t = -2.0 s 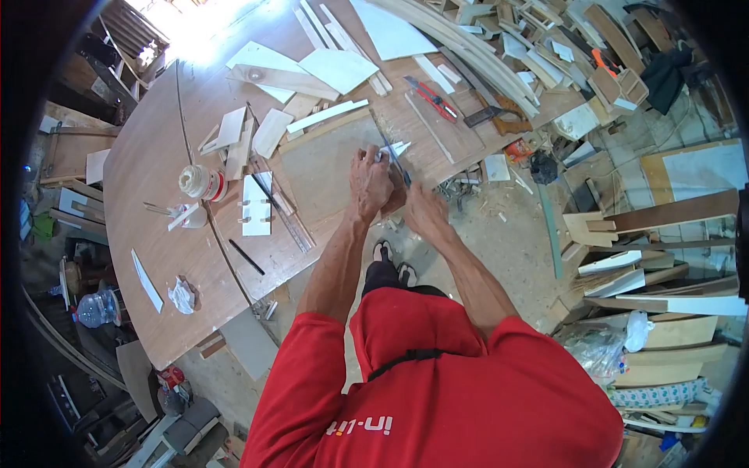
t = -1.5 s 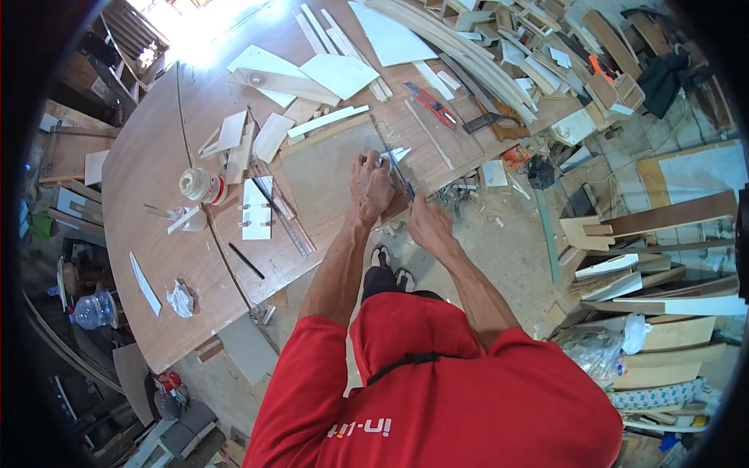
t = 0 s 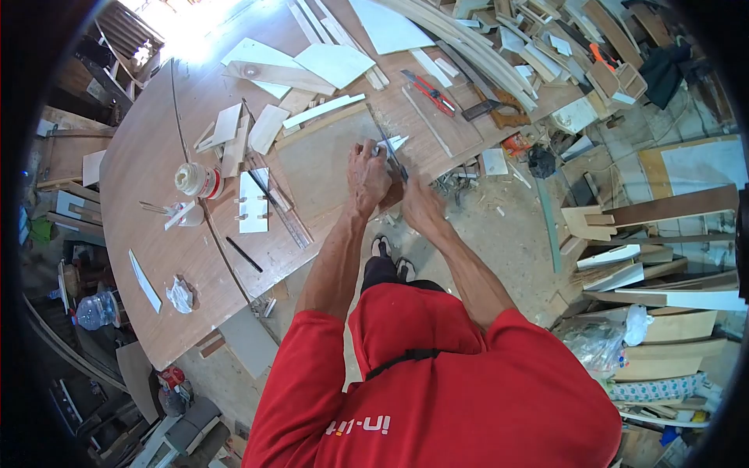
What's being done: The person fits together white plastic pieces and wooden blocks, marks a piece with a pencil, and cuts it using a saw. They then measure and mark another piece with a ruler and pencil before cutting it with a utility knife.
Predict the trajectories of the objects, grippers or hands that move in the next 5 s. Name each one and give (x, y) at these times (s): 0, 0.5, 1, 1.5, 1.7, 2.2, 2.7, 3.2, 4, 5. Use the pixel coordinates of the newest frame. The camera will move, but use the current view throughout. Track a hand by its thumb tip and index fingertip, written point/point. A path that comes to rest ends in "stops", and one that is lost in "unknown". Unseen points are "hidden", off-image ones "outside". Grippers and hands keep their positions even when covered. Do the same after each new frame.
right hand: (408, 192)/(414, 181) (416, 201)/(420, 198) (408, 192)/(415, 179) (404, 187)/(411, 177) (412, 199)/(419, 188) (410, 199)/(419, 187) (405, 188)/(411, 178) (415, 206)/(420, 199) (403, 188)/(409, 178) (404, 192)/(411, 185)

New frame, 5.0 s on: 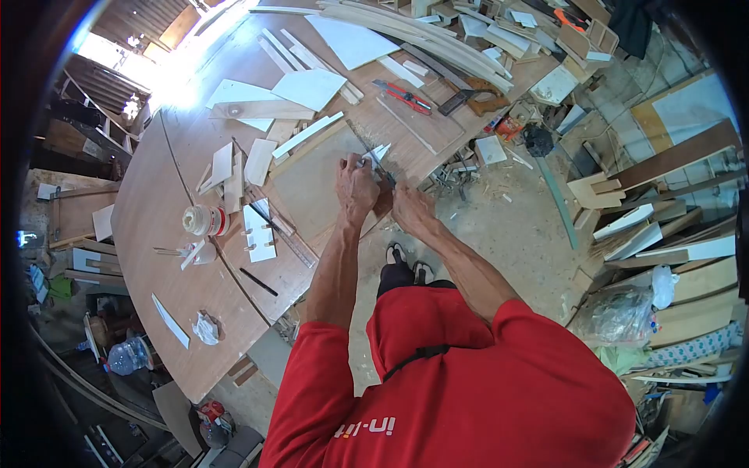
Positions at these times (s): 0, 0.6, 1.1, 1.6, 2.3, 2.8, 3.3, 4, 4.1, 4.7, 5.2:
small saw with blue blade and red-black handle: (390, 180) (401, 190) (387, 176) (407, 186) (368, 134) (365, 140) stops
small tapered pale plywood piece: (366, 159) (367, 158) (367, 159) (365, 160) (330, 152) (348, 152) (346, 164) (356, 155) (355, 153) (357, 154) (363, 125)
red utility knife: (405, 96) (405, 96) (405, 96) (405, 96) (405, 96) (405, 96) (396, 94) (384, 125) stops
rectangular brown sanding board: (421, 119) (421, 119) (421, 119) (421, 119) (421, 119) (421, 119) (421, 119) (421, 119) (421, 119) (418, 99) (393, 121)
left hand: (367, 180)/(370, 164) (370, 180)/(370, 162) (370, 181)/(370, 163) (368, 180)/(369, 160) (327, 156)/(325, 147) (346, 157)/(344, 143) (337, 158)/(341, 155) (344, 146)/(344, 139) (345, 144)/(347, 137) (348, 139)/(355, 137) (361, 118)/(359, 117)
right hand: (396, 197)/(402, 189) (410, 209)/(414, 202) (396, 193)/(400, 186) (412, 203)/(421, 202) (369, 147)/(381, 133) (362, 136)/(367, 130) (403, 116)/(412, 105) (417, 134)/(432, 111) (418, 134)/(432, 107) (412, 96)/(418, 88) (393, 109)/(378, 118)

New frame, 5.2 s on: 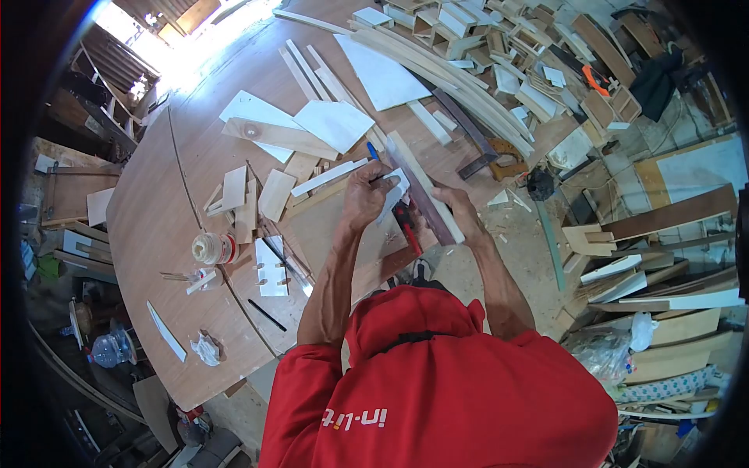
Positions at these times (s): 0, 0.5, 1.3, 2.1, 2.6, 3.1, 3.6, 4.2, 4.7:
small tapered pale plywood piece: (394, 190) (358, 168) (377, 182) (355, 212) (349, 226) (354, 230) (354, 229) (356, 228) (365, 218)
rectangular brown sanding board: (424, 188) (412, 187) (412, 163) (438, 173) stops
white panel with small wooden blocks: (272, 267) (272, 267) (272, 267) (272, 267) (272, 267) (271, 269) (262, 275) (269, 281) (334, 223)
left hand: (393, 181)/(391, 180) (350, 157)/(350, 153) (372, 179)/(373, 178) (342, 211)/(341, 206) (293, 266)/(274, 263) (292, 295)/(252, 295) (281, 301)/(244, 306) (290, 313)/(257, 316) (348, 259)/(306, 246)
right hand: (431, 187)/(411, 188) (426, 205)/(427, 176) (405, 194)/(413, 165) (367, 215)/(368, 206) (358, 232)/(357, 223) (361, 235)/(362, 227) (363, 235)/(364, 227) (363, 233)/(365, 226) (377, 221)/(378, 213)

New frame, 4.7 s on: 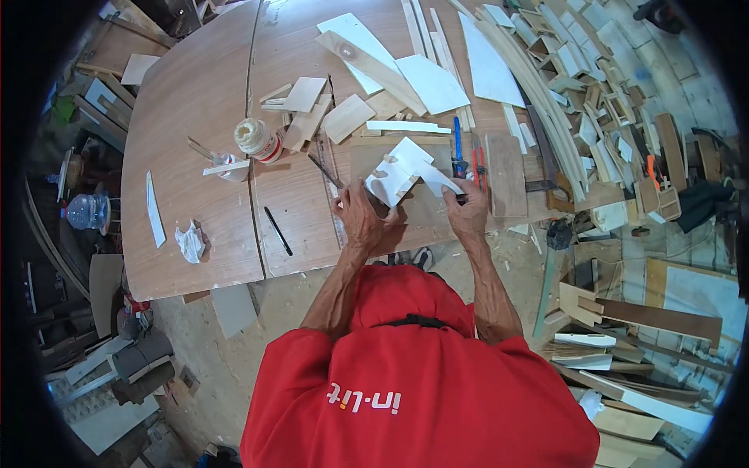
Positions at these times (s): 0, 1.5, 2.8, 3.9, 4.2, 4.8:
small tapered pale plywood piece: (437, 179) (397, 172) (393, 173) stops
white panel with small wooden blocks: (398, 171) (397, 172) (419, 168) stops
left hand: (395, 211)/(362, 179) (388, 210)/(357, 177) (391, 170)/(385, 171) (388, 167)/(385, 173) stops
right hand: (447, 187)/(449, 181) (407, 182)/(414, 178) (417, 184)/(408, 148) (416, 188)/(412, 157) stops

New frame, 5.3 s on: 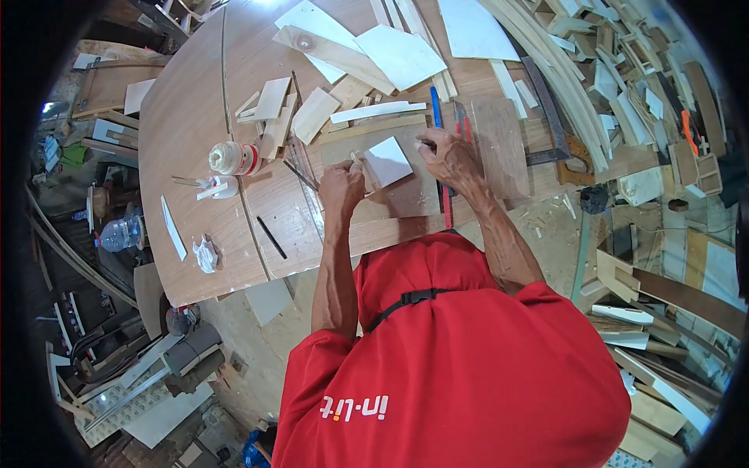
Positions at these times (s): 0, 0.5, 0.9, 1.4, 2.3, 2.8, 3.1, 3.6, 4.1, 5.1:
dark pencil: (301, 175) (301, 175) (301, 175) (289, 172) (422, 123) (417, 132) (413, 138) (396, 148) (393, 150) (403, 150)
left hand: (355, 163)/(361, 172) (356, 166)/(361, 172) (361, 171)/(355, 173) (368, 173)/(356, 174) (359, 159)/(366, 162) (360, 160)/(354, 152) (361, 160)/(356, 152) (361, 159)/(365, 162) stops
right hand: (421, 144)/(422, 140) (383, 125)/(387, 126) (306, 160)/(303, 150) (307, 183)/(303, 175) (417, 121)/(411, 122) (435, 120)/(422, 132) (424, 128)/(411, 135) (388, 143)/(380, 151) stops

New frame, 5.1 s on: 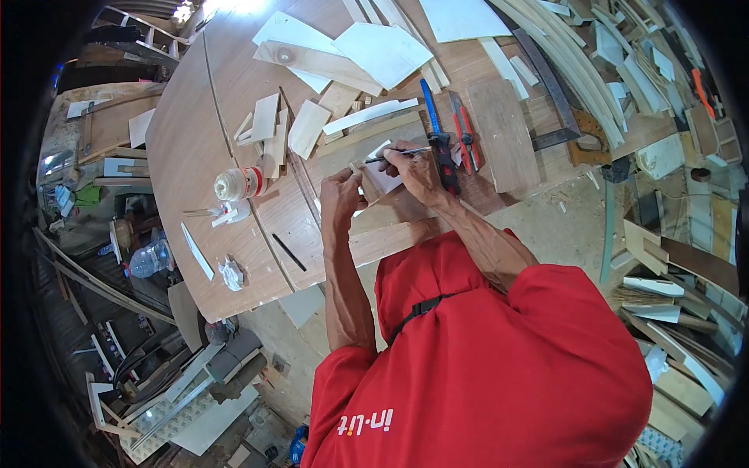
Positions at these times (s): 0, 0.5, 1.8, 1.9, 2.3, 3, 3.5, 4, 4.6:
small tapered pale plywood piece: (364, 183) (365, 183) (365, 182) (365, 183) (361, 184) (323, 216) (316, 220) (313, 222) (363, 200)
white panel with small wooden blocks: (378, 174) (378, 174) (378, 174) (378, 174) (378, 174) (378, 174) (359, 181) (345, 181) (332, 184)
dark pencil: (398, 154) (412, 177) (410, 179) (410, 180) (413, 173) (418, 180) (405, 180) (399, 176) (412, 218)
left hand: (357, 171)/(365, 170) (358, 170)/(365, 169) (358, 169)/(364, 169) (358, 170)/(365, 170) (353, 179)/(354, 184) (309, 220)/(313, 214) (306, 231)/(309, 222) (302, 230)/(307, 218) (344, 206)/(353, 194)
right hand: (386, 152)/(379, 157) (398, 181)/(391, 182) (398, 182)/(390, 184) (397, 183)/(391, 186) (401, 176)/(392, 179) (405, 169)/(400, 161) (395, 184)/(385, 165) (383, 179)/(377, 160) (390, 212)/(387, 202)

